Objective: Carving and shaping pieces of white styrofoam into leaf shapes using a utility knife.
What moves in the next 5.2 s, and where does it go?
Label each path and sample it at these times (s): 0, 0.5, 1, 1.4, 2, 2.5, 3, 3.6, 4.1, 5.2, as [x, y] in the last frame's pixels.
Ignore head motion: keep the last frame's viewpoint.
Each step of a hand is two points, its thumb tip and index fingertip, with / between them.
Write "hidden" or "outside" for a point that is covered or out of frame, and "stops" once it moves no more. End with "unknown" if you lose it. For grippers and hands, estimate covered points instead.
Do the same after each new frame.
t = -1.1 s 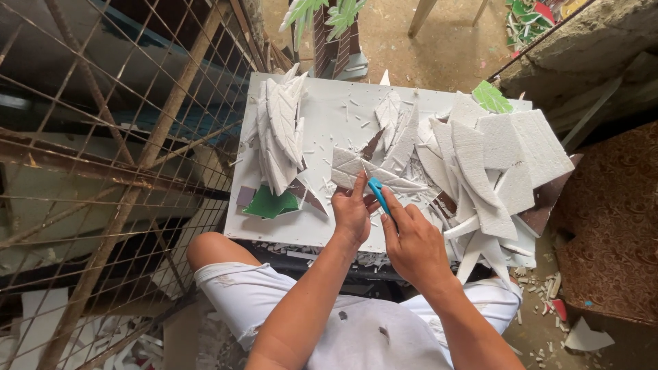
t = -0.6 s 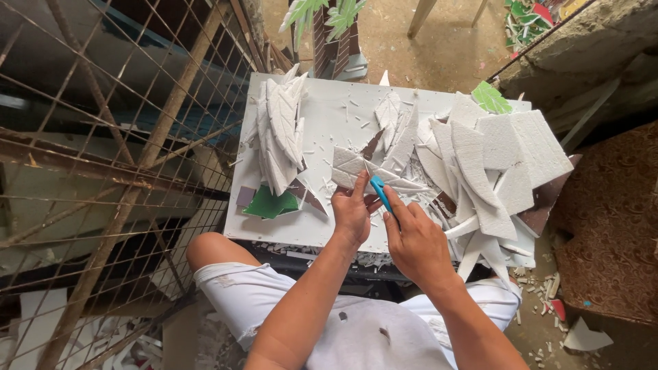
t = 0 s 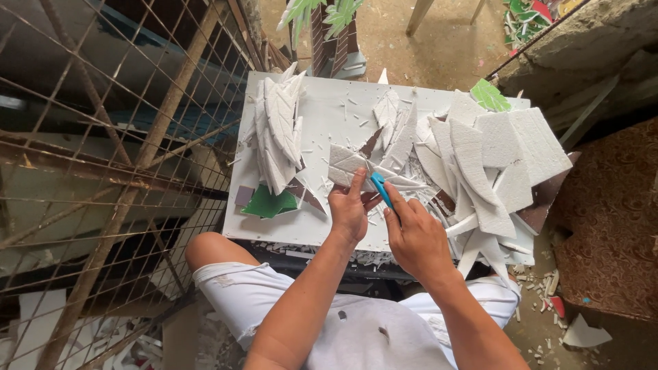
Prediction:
white carved styrofoam leaf: [369, 173] [369, 173] [371, 177] [377, 189] [381, 200] [387, 197] [388, 198] [388, 199] [387, 195] [383, 192]
blue utility knife: [382, 190] [385, 189] [439, 172] [435, 156] [408, 176] [375, 202] [376, 202] [377, 200] [376, 195] [377, 193]
left hand: [364, 170]/[360, 173] [363, 171]/[358, 172] [368, 176]/[363, 177] [377, 184]/[370, 182] [371, 185]/[362, 176] [359, 179]/[361, 177] [362, 179]/[364, 177] [362, 178]/[364, 174] [360, 177]/[362, 171] [357, 175]/[358, 170]
right hand: [388, 210]/[385, 184] [391, 209]/[389, 183] [437, 199]/[432, 173] [410, 174]/[410, 174] [396, 200]/[397, 194] [382, 223]/[380, 196] [383, 221]/[379, 194] [384, 219]/[380, 193] [383, 214]/[380, 189] [384, 211]/[380, 187]

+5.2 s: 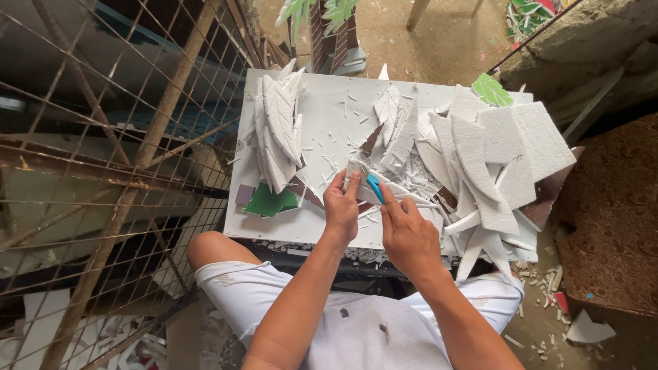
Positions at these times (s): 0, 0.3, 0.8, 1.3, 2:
white carved styrofoam leaf: [383, 188] [383, 187] [379, 183] [359, 170] [285, 118]
blue utility knife: [377, 190] [378, 189] [382, 189] [434, 212] [413, 237]
left hand: [357, 171]/[357, 166] [358, 172]/[359, 167] [354, 170]/[354, 165] [332, 162]/[329, 158] [297, 153]/[285, 154]
right hand: [384, 208]/[380, 183] [385, 207]/[382, 182] [388, 205]/[386, 183] [435, 214]/[425, 211] [406, 247]/[408, 254]

